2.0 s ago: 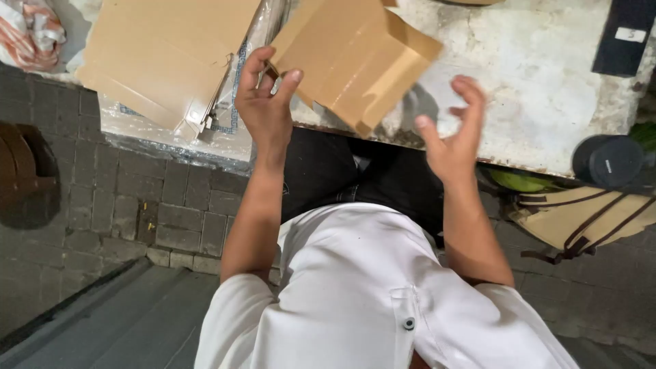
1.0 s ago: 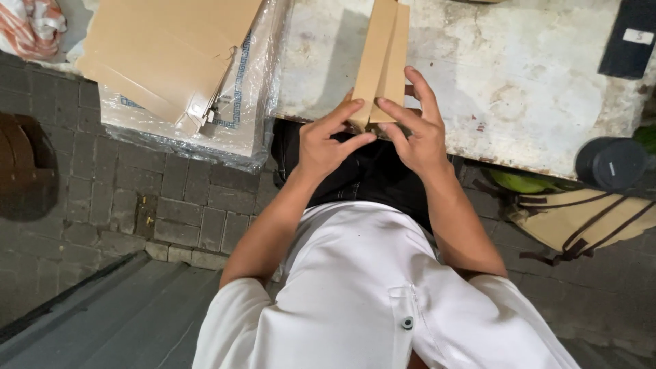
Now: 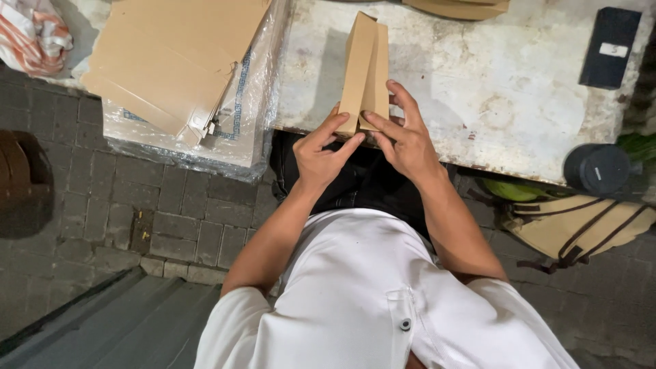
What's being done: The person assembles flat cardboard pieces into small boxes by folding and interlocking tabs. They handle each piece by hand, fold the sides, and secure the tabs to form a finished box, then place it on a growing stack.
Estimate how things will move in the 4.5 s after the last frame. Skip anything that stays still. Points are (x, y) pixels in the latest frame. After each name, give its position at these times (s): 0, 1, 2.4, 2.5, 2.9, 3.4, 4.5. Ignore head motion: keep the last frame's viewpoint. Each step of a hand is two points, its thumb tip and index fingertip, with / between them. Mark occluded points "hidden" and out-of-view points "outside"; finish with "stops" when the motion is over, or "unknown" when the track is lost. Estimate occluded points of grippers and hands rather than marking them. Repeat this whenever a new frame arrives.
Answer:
folded brown cardboard box: (364, 74) outside hidden hidden hidden hidden hidden
brown die-cut cardboard box blank: (172, 59) (172, 59) (165, 37) (160, 32) (297, 105) (384, 106) (389, 123)
left hand: (361, 134)/(344, 112) outside (194, 95)/(205, 97) (184, 77)/(196, 94) (350, 138)/(349, 140) (318, 154)/(301, 142) (309, 136)/(336, 155)
right hand: (372, 127)/(366, 111) (431, 125)/(439, 103) (406, 131)/(397, 129) (406, 133)/(396, 130) (410, 130)/(390, 127) (458, 156)/(444, 146) (425, 164)/(418, 181)

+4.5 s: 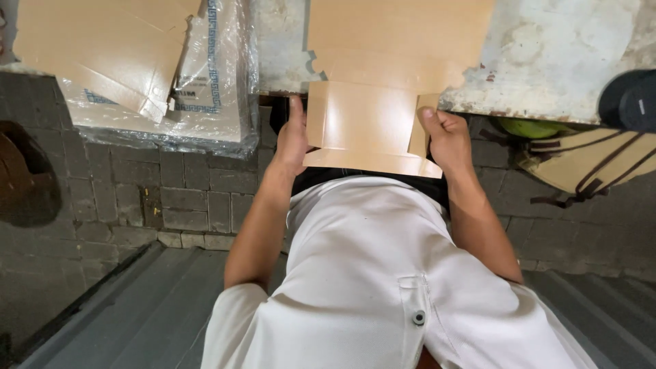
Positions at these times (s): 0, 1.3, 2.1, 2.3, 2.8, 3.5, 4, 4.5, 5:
brown die-cut cardboard box blank: (384, 72) (358, 70) (347, 71) (347, 71) (349, 76) (344, 75) (342, 68) (340, 62) (340, 78)
left hand: (291, 99)/(327, 116) (334, 114)/(303, 95) (314, 113)/(287, 90) (315, 109)/(291, 79) (315, 106)/(309, 83) (290, 81)/(276, 47) (301, 55)/(314, 38) (313, 65)/(308, 10) (279, 14)/outside
right hand: (430, 113)/(423, 133) (414, 112)/(437, 80) (425, 111)/(418, 63) (415, 108)/(414, 66) (411, 102)/(385, 84) (425, 65)/(432, 35) (373, 51)/(375, 13) (372, 58)/outside (419, 4)/outside

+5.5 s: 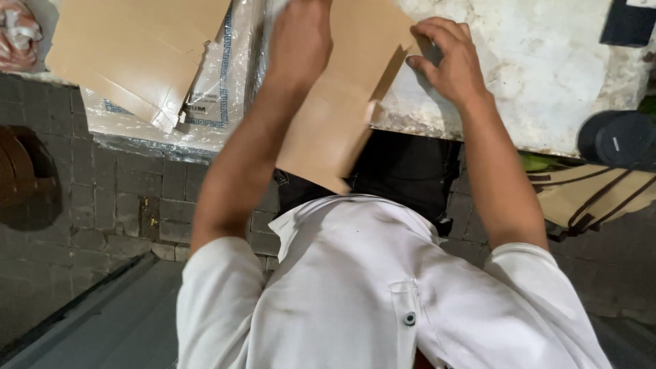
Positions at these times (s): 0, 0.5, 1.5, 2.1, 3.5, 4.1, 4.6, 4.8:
brown die-cut cardboard box blank: (338, 87) (276, 72) (293, 85) (298, 75) (290, 78) (319, 97) (319, 85) (317, 85)
right hand: (410, 61)/(415, 31) (374, 129)/(381, 112) (389, 115)/(398, 102) (391, 81)/(405, 42) (439, 102)/(440, 86) (397, 105)/(397, 89) (388, 90)/(389, 66) (420, 84)/(433, 64)

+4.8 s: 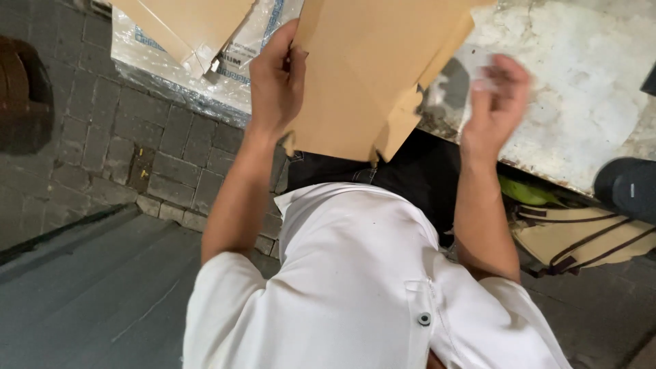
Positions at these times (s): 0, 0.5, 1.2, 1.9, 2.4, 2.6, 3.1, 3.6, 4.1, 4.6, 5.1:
brown die-cut cardboard box blank: (369, 56) (372, 67) (369, 96) (392, 76) (384, 76) (381, 70) (386, 84) (404, 95) (414, 74) (419, 68) (412, 62)
left hand: (300, 45)/(312, 24) (431, 55)/(447, 28) (364, 180)/(370, 143) (382, 134)/(379, 132) (380, 121)/(360, 128) (369, 130)/(362, 120) (365, 148)/(375, 143) (363, 155)/(361, 124) (373, 109)/(354, 112) (364, 88)/(349, 89) (371, 80)/(342, 78)
right hand: (470, 82)/(490, 64) (439, 103)/(445, 91) (395, 159)/(395, 142) (437, 106)/(444, 116) (427, 104)/(444, 72) (428, 104)/(443, 89) (427, 148)/(430, 107) (461, 115)/(450, 99) (462, 93)/(478, 76) (446, 98)/(477, 85) (431, 87)/(480, 68)

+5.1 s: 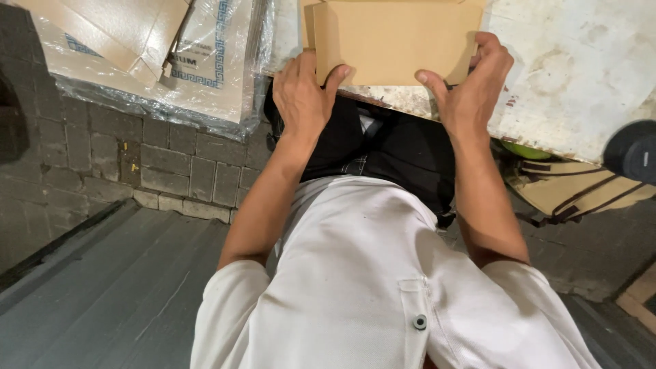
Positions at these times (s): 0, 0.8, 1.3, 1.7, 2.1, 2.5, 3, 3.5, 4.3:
brown die-cut cardboard box blank: (395, 39) (403, 76) (413, 50) (409, 31) (412, 35) (406, 106) (436, 70) (427, 81) outside
left hand: (348, 65)/(315, 66) (329, 130)/(330, 128) (349, 104)/(337, 89) (355, 70)/(334, 56) (351, 76)/(336, 66) (334, 111)/(339, 112) (327, 140)/(342, 91) (357, 70)/(366, 58) (371, 35)/(340, 33)
right hand: (419, 68)/(475, 39) (441, 118)/(470, 65) (442, 89)/(455, 92) (433, 67)/(475, 68) (449, 72)/(474, 63) (472, 138)/(479, 68) (462, 102)/(454, 69) (478, 74)/(465, 56) (458, 32)/(504, 9)

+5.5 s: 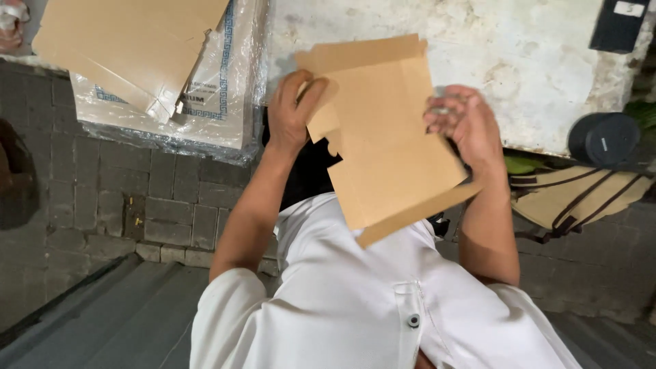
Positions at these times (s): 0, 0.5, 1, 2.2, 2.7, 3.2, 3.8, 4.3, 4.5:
brown die-cut cardboard box blank: (381, 133) (346, 89) (335, 84) (326, 104) (327, 102) (337, 99) (379, 91) (401, 90) (401, 92)
left hand: (321, 96)/(322, 82) (237, 56)/(255, 40) (377, 165)/(371, 162) (358, 155)/(362, 155) (362, 156)/(361, 148) (357, 153)/(362, 151) (320, 129)/(305, 122) (351, 142)/(349, 133) (353, 144)/(355, 139)
right hand: (472, 99)/(453, 87) (401, 147)/(415, 139) (388, 135)/(395, 127) (371, 154)/(379, 150) (369, 155)/(374, 152) (362, 158)/(367, 155) (415, 134)/(432, 127) (358, 163)/(364, 151) (373, 154)/(378, 153)

